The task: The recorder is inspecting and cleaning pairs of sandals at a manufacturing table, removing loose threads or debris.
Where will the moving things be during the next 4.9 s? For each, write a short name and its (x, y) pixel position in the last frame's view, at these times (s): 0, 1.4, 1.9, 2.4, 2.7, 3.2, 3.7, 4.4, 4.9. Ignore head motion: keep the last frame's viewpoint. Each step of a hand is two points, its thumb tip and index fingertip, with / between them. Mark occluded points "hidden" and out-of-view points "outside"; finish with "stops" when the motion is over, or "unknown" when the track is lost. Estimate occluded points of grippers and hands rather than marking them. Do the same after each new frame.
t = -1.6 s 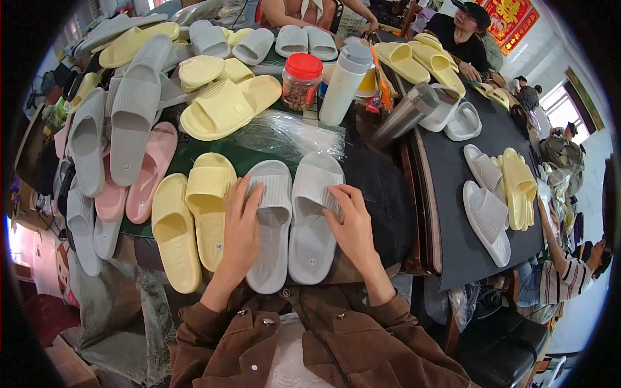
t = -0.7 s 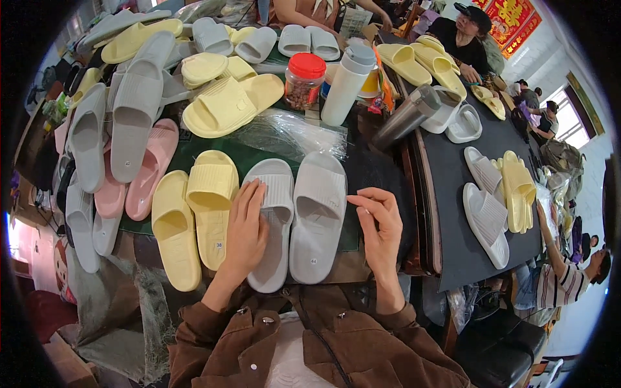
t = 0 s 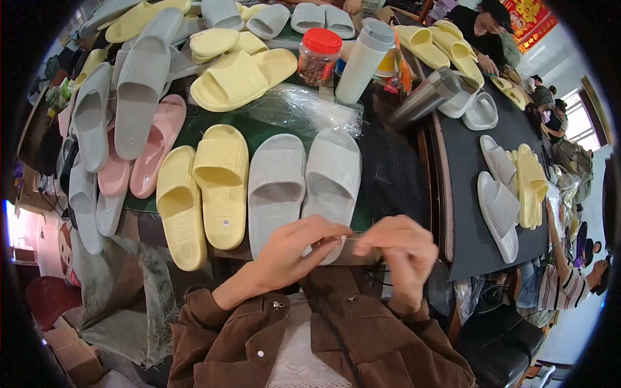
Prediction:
left hand: (332, 247)/(346, 232) (314, 225)/(286, 181) (312, 203)/(292, 189) (314, 195)/(295, 169) (312, 188)/(289, 165) (315, 189)/(296, 174) (315, 188)/(292, 159) (319, 193)/(296, 189) (320, 187)/(299, 183)
right hand: (378, 248)/(364, 242) (321, 196)/(320, 175) (313, 191)/(315, 178) (313, 210)/(318, 176) (332, 199)/(329, 182) (324, 135)/(336, 140) (327, 139)/(323, 133) (331, 122)/(327, 117) (317, 132)/(307, 129)

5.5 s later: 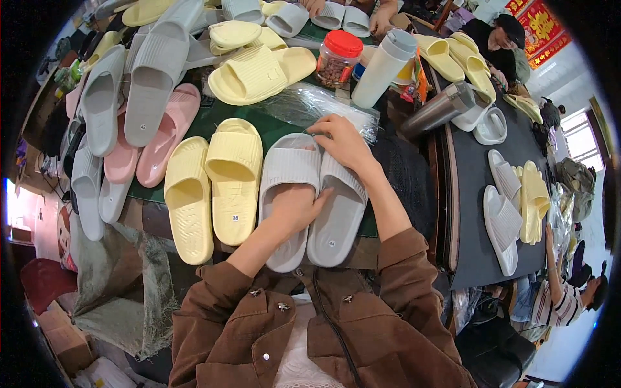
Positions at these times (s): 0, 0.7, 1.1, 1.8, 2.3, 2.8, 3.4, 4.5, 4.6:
gray slide sandal: (288, 194) (286, 196) (290, 197) (290, 197) (290, 197) (289, 196) (289, 197) (287, 208) (287, 208)
gray slide sandal with size sticker: (339, 199) (339, 199) (339, 199) (339, 199) (339, 199) (339, 199) (338, 199) (338, 213) (338, 213)
thin clear plastic tie: hidden (338, 128) (404, 146) (426, 216) (464, 271) (385, 238) (387, 159) hidden hidden
left hand: (330, 191)/(310, 190) (323, 206)/(308, 189) (308, 191)/(315, 169) (333, 222)/(337, 216) (299, 214)/(303, 196) (305, 223)/(301, 191) (327, 213)/(310, 186) (213, 202)/(202, 197) (213, 197)/(199, 192)
right hand: (320, 136)/(314, 131) (365, 115)/(358, 114) (465, 131)/(457, 125) (518, 235)/(517, 229) (551, 282)/(550, 284) (414, 223)/(406, 215) (357, 194)/(360, 162) (357, 211)/(360, 173) (356, 211)/(360, 173)

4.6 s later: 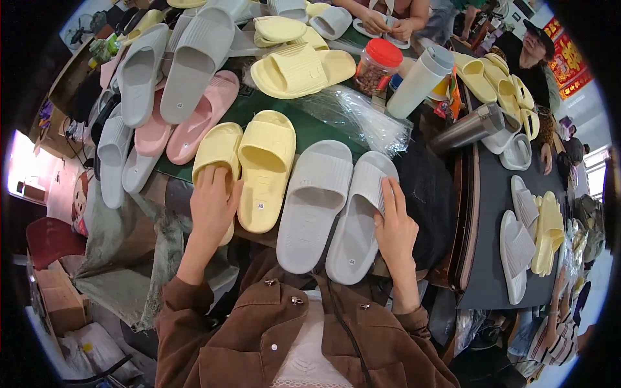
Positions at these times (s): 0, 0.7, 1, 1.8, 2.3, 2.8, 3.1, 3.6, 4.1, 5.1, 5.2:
yellow slide sandal: (215, 177) (219, 171) (221, 166) (219, 166) (218, 167) (219, 167) (206, 172) (92, 115) (109, 124) (95, 158) (95, 158)
yellow slide sandal with size sticker: (266, 171) (268, 168) (269, 164) (267, 164) (271, 163) (272, 162) (262, 172) (131, 98) (115, 92) stops
left hand: (240, 183)/(227, 176) (249, 165)/(237, 161) (254, 156)/(238, 148) (252, 156)/(240, 156) (256, 198)/(239, 168) (263, 172)/(253, 149) (250, 182)/(241, 161) (117, 123)/(106, 108) (102, 106)/(101, 101) (300, 180)/(310, 161) (311, 188)/(319, 165)

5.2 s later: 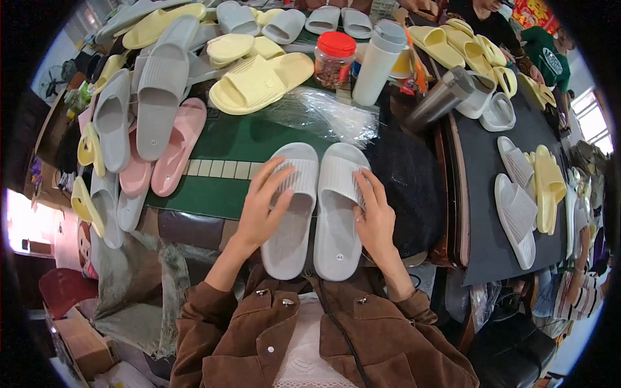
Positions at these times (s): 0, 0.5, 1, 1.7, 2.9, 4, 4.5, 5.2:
gray slide sandal: (290, 210) (273, 205) (274, 203) (274, 204) (271, 206) (287, 218) stops
gray slide sandal with size sticker: (341, 210) (327, 203) (338, 211) stops
light gray ribbed sandal: (516, 218) (516, 218) (516, 218) (496, 209) (482, 200) (483, 211) stops
light gray ribbed sandal: (516, 165) (516, 165) (516, 165) (516, 165) (506, 178) (505, 193) stops
thin clear plastic tie: hidden hidden hidden (448, 231) hidden hidden (379, 219) (366, 274)
left hand: (289, 194)/(291, 170) (300, 196)/(303, 164) (298, 196)/(302, 167) (298, 195)/(304, 167) (302, 197)/(305, 168) (333, 232)/(348, 208) (233, 241)/(238, 246) (271, 246)/(293, 248)
right hand: (360, 209)/(359, 175) (355, 204)/(352, 175) (466, 210)/(451, 186) (512, 216)/(522, 201) (505, 202)/(511, 188) (380, 207)/(352, 191) (470, 194)/(466, 183) (384, 216)/(380, 213)

